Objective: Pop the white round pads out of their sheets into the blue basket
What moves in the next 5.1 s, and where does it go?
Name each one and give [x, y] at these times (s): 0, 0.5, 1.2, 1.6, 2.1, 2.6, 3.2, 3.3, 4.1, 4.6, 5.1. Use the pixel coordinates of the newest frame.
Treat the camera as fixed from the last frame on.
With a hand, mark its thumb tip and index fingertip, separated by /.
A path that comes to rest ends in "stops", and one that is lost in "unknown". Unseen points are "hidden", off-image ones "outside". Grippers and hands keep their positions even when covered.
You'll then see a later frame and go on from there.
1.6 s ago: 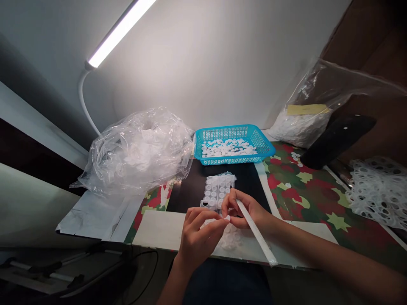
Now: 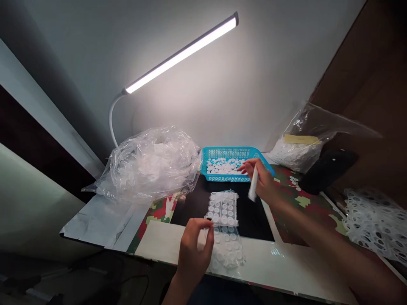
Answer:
long flat white tool: [254, 182] [260, 249] [250, 220] [247, 204] [264, 223] [257, 234] [251, 233] [253, 233] [248, 236] [246, 225] [264, 208]
sheet of white round pads: [225, 228] [223, 225] [225, 228] [228, 218] [228, 214] stops
left hand: [210, 231]/[213, 227] [223, 252]/[227, 233] [226, 261]/[232, 242] [239, 254]/[238, 227] [246, 253]/[237, 222] [240, 247]/[235, 224] [240, 247]/[234, 223] [240, 248]/[234, 223] [236, 246]/[235, 226] [236, 247]/[234, 225] [245, 246]/[237, 219]
right hand: [246, 167]/[242, 166] [231, 228]/[214, 212] [229, 208]/[231, 205] [229, 187]/[230, 186] [237, 211]/[232, 206] [234, 221]/[228, 221] [229, 216]/[224, 215] [229, 219]/[225, 217] [238, 227]/[229, 221] [233, 216]/[224, 210] [244, 209]/[237, 208]

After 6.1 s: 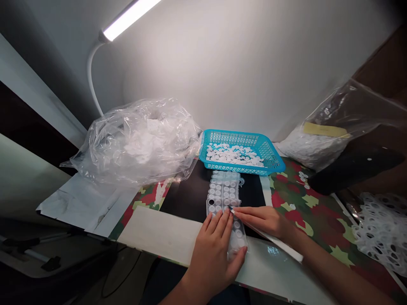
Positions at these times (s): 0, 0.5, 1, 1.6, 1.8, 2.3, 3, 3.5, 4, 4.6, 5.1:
long flat white tool: [269, 237] [265, 238] [265, 238] [256, 229] [271, 218] [275, 230] [262, 229] [281, 234] [267, 243] [284, 239] [272, 237]
left hand: [246, 249]/[237, 216] [246, 249]/[237, 216] [245, 247]/[237, 216] [245, 247]/[237, 215] [248, 247]/[238, 214] [251, 243]/[239, 212] [249, 241]/[239, 212] [247, 247]/[240, 217] [246, 245]/[240, 218] [246, 251]/[241, 222] [248, 256]/[243, 223]
right hand: [246, 223]/[236, 213] [244, 221]/[233, 212] [244, 221]/[232, 213] [241, 212]/[229, 204] [246, 212]/[240, 208] [253, 222]/[241, 213] [247, 211]/[234, 204] [254, 225]/[245, 221] [249, 221]/[235, 215] [252, 226]/[244, 223] [249, 220]/[238, 216]

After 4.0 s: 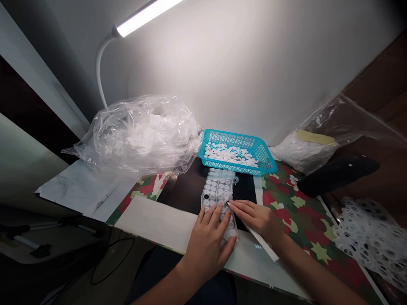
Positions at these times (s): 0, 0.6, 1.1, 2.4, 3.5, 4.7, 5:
long flat white tool: [254, 234] [269, 231] [259, 230] [295, 194] [273, 211] [253, 228] [261, 217]
left hand: [235, 236]/[232, 212] [235, 241]/[232, 216] [237, 246]/[234, 216] [235, 243]/[235, 218] stops
right hand: [239, 215]/[227, 209] [242, 219]/[235, 216] [240, 214]/[230, 210] [267, 178]/[266, 177] [248, 201]/[243, 199] [234, 212]/[223, 210] [234, 213]/[230, 214]

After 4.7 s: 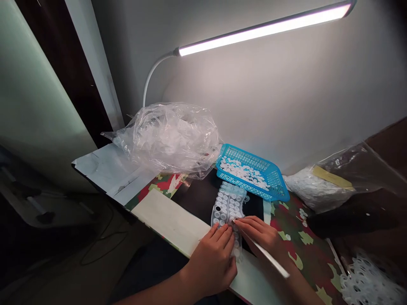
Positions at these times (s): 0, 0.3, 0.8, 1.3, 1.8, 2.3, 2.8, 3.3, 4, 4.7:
long flat white tool: [261, 249] [272, 240] [259, 247] [252, 241] [267, 240] [253, 248] [244, 244] [248, 242] [253, 236] [252, 232]
left hand: [236, 260]/[240, 235] [237, 259]/[239, 236] [236, 260]/[238, 242] [239, 262]/[239, 236] [232, 262]/[230, 227] [239, 269]/[229, 229] [239, 270]/[231, 228] [239, 270]/[231, 229] [229, 247]/[231, 230] [220, 210]/[217, 206]
right hand: [243, 229]/[233, 224] [244, 229]/[240, 229] [237, 233]/[229, 229] [236, 222]/[228, 217] [239, 223]/[235, 221] [232, 226]/[226, 223] [232, 222]/[224, 216] [234, 221]/[225, 214] [233, 219]/[228, 216] [234, 219]/[230, 220]

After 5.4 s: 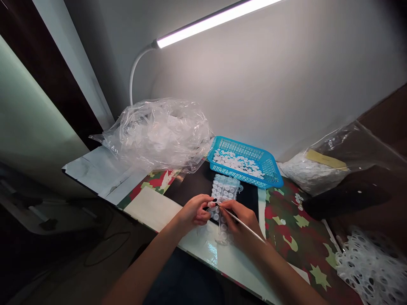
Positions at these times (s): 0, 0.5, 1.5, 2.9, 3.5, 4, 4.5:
long flat white tool: [242, 223] [241, 225] [241, 227] [247, 234] [246, 241] [245, 243] [238, 242]
left hand: [215, 200]/[208, 202] [213, 204]/[211, 200] [200, 216]/[196, 213] [214, 237]/[223, 222] [218, 242]/[220, 221] stops
right hand: [223, 211]/[220, 211] [223, 211]/[219, 211] [223, 211]/[220, 211] [223, 220]/[218, 218] [225, 221]/[217, 219] [225, 222]/[217, 220] [222, 218]/[214, 213]

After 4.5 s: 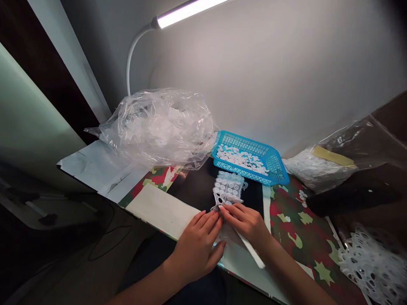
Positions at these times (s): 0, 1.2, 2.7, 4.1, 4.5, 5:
long flat white tool: [245, 241] [255, 223] [254, 212] [254, 215] [268, 225] [259, 241]
left hand: [225, 244]/[226, 221] [215, 214]/[221, 211] [207, 211]/[208, 216] [227, 161]/[232, 155] [228, 240]/[234, 224] [225, 245]/[230, 224]
right hand: [227, 216]/[220, 211] [232, 212]/[229, 213] [231, 205]/[229, 209] [232, 207]/[231, 212] [239, 213]/[236, 214] [236, 224]/[228, 220]

